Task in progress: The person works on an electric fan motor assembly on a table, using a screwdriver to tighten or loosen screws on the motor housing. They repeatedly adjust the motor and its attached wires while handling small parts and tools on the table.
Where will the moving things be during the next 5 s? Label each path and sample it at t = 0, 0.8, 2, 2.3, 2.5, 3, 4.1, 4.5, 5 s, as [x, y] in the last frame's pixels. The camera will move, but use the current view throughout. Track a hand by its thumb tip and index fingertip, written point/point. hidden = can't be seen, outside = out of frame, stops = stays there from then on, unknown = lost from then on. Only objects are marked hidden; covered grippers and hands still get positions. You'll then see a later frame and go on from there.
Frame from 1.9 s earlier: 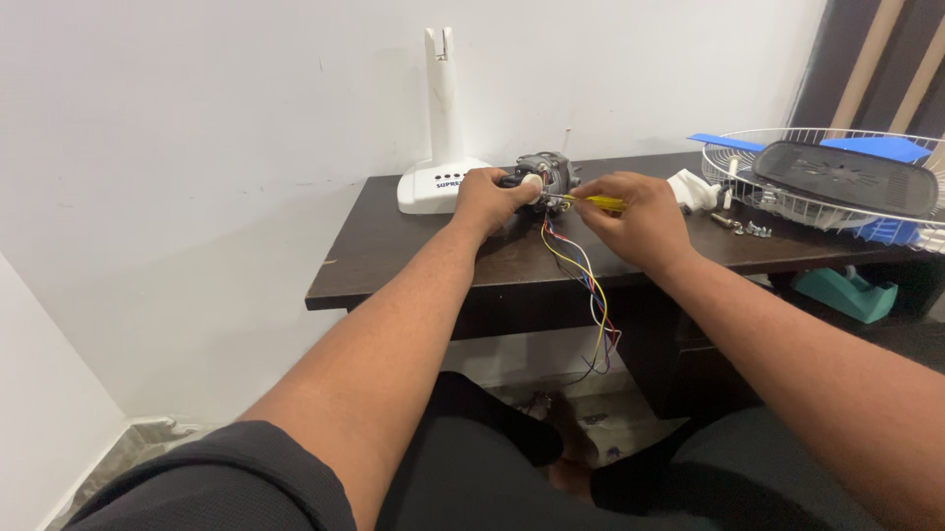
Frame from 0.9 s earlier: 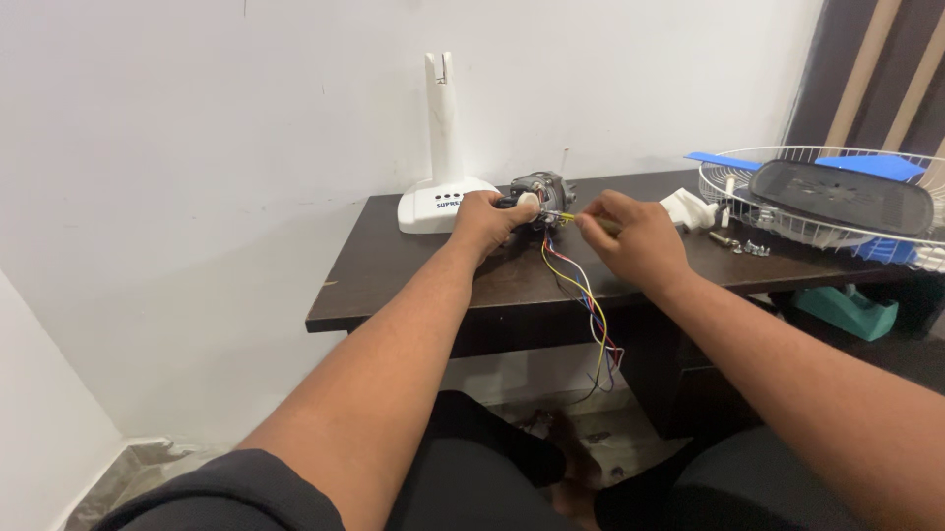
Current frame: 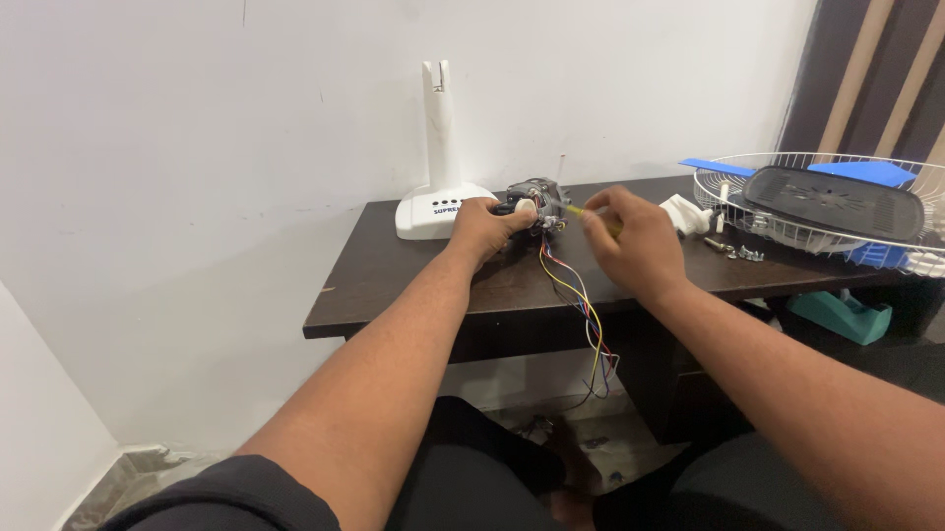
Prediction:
yellow screwdriver: [586, 215] hidden hidden hidden hidden [586, 250] stops
left hand: [534, 216]/[515, 221] [536, 205]/[514, 223] [537, 207]/[516, 220] [537, 207]/[519, 223] [540, 207]/[518, 225] [535, 207]/[512, 229] [532, 204]/[511, 226] [533, 205]/[511, 226] [506, 181]/[510, 219]
right hand: [588, 217]/[594, 211] [537, 202]/[552, 216] [544, 222]/[547, 216] [544, 220]/[549, 214] [550, 212]/[554, 207] [644, 221]/[647, 213] [729, 285]/[738, 265] [724, 277]/[740, 266] [721, 274]/[739, 264]

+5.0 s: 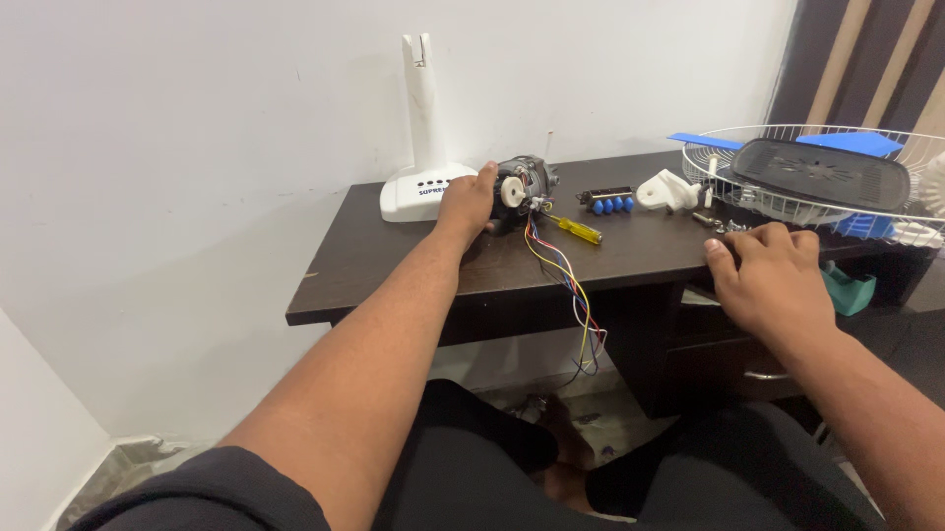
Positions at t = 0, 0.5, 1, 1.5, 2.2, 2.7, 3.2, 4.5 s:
round white plastic gear: [512, 192] [515, 189] [513, 189] [516, 193] [524, 193] [529, 195] [543, 183] hidden
left hand: [493, 161]/[498, 200] [503, 174]/[499, 195] [500, 173]/[498, 198] [508, 176]/[498, 190] [516, 179]/[504, 195] stops
right hand: [713, 249]/[731, 239] [648, 197]/[655, 202] [509, 207]/[520, 174] [514, 206]/[526, 179] [514, 206]/[534, 184] [523, 211]/[537, 182] [537, 196]/[543, 168] [664, 201]/[669, 195]

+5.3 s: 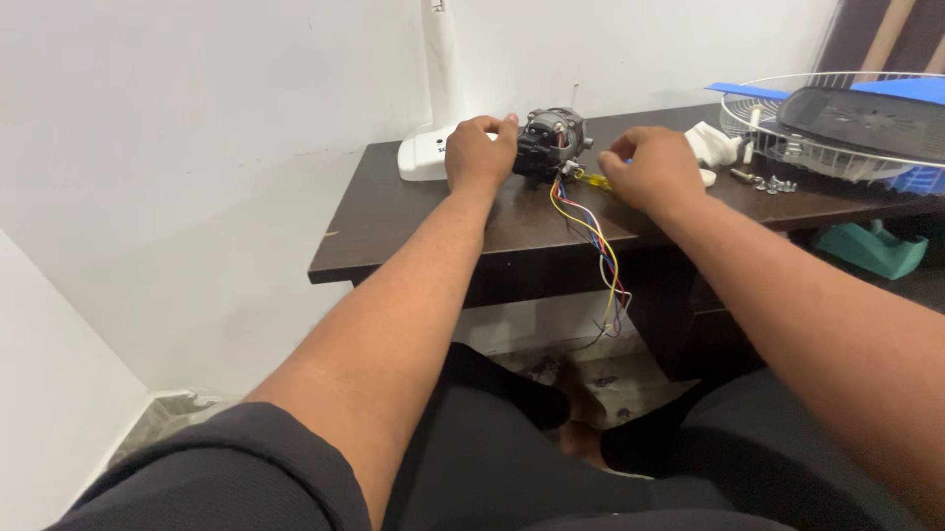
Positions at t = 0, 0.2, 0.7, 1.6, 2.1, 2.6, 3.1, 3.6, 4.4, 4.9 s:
yellow screwdriver: [595, 180] [587, 180] [594, 177] [607, 139] [618, 148] [601, 144] [608, 150] [604, 154] [603, 155] [595, 156]
left hand: [512, 120]/[504, 134] [518, 110]/[457, 52] [442, 425]/[439, 414] [539, 110]/[534, 121] [562, 163]/[533, 127] [581, 159]/[534, 98] [582, 166]/[539, 109] [583, 173]/[521, 112] [586, 176]/[532, 104] [588, 175]/[549, 107]
right hand: [604, 164]/[618, 157] [597, 181]/[613, 175] [606, 173]/[620, 176] [618, 139]/[612, 131] [609, 150]/[612, 137] [619, 139]/[615, 137] [611, 144]/[610, 143] [604, 149]/[606, 144] [604, 146]/[604, 145] [602, 143]/[601, 159]

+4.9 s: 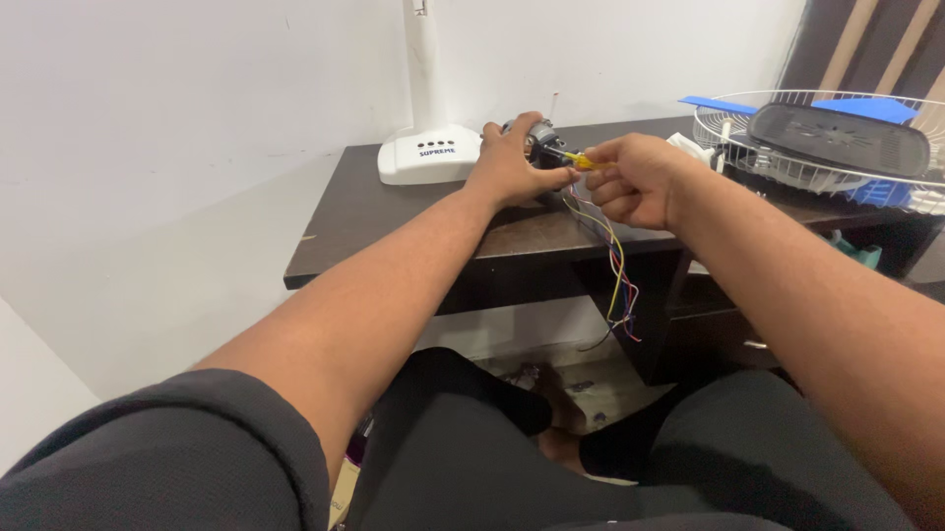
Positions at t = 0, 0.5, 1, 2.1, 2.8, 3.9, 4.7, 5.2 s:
right hand: [588, 150]/[586, 165] [572, 159]/[588, 155] [592, 140]/[601, 145] [576, 151]/[586, 150] [577, 149]/[583, 141] [573, 169]/[576, 154] stops

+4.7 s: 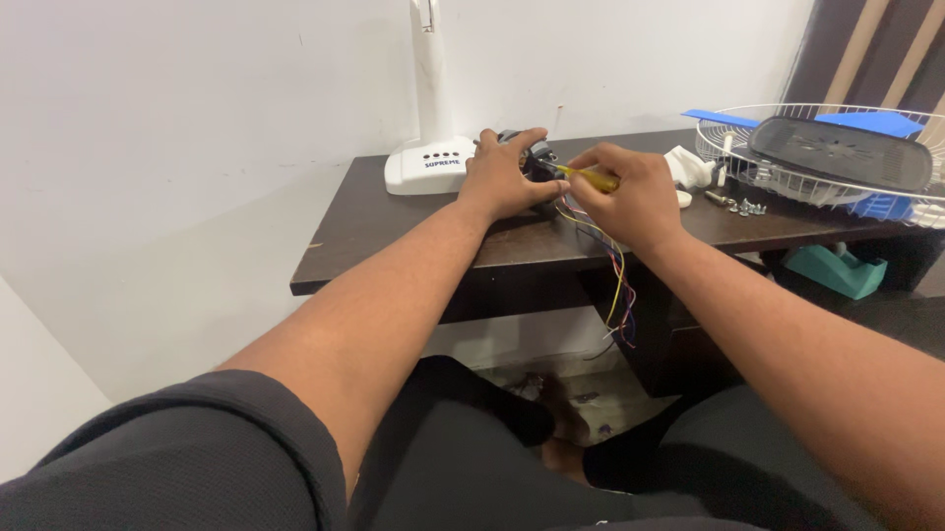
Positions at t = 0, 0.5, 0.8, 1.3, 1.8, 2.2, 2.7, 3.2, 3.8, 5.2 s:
yellow screwdriver: [586, 176] [587, 178] [581, 173] [583, 173] [612, 158] [598, 180] [583, 203] stops
right hand: [576, 178]/[580, 167] [576, 179]/[575, 166] [578, 164]/[580, 160] [581, 163]/[584, 162] [607, 155]/[605, 147] [592, 188]/[602, 181] [588, 178]/[600, 180] [549, 160]/[558, 159] [591, 156]/[602, 161] [759, 224]/[765, 233]

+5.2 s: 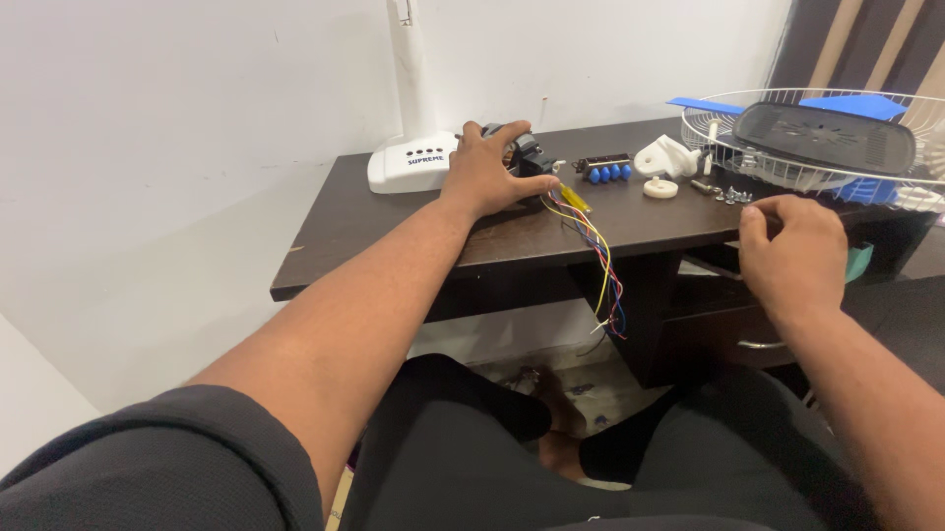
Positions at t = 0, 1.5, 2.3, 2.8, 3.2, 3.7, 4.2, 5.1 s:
yellow screwdriver: [570, 196] [589, 177] [584, 139] [585, 142] [585, 143] [584, 149] [582, 151] [568, 160]
right hand: [749, 211]/[755, 220] [611, 169]/[624, 178] [582, 127]/[585, 146] [583, 127]/[584, 150] [586, 127]/[585, 152] [576, 137]/[587, 152] [578, 153]/[580, 145] [575, 163]/[566, 165]

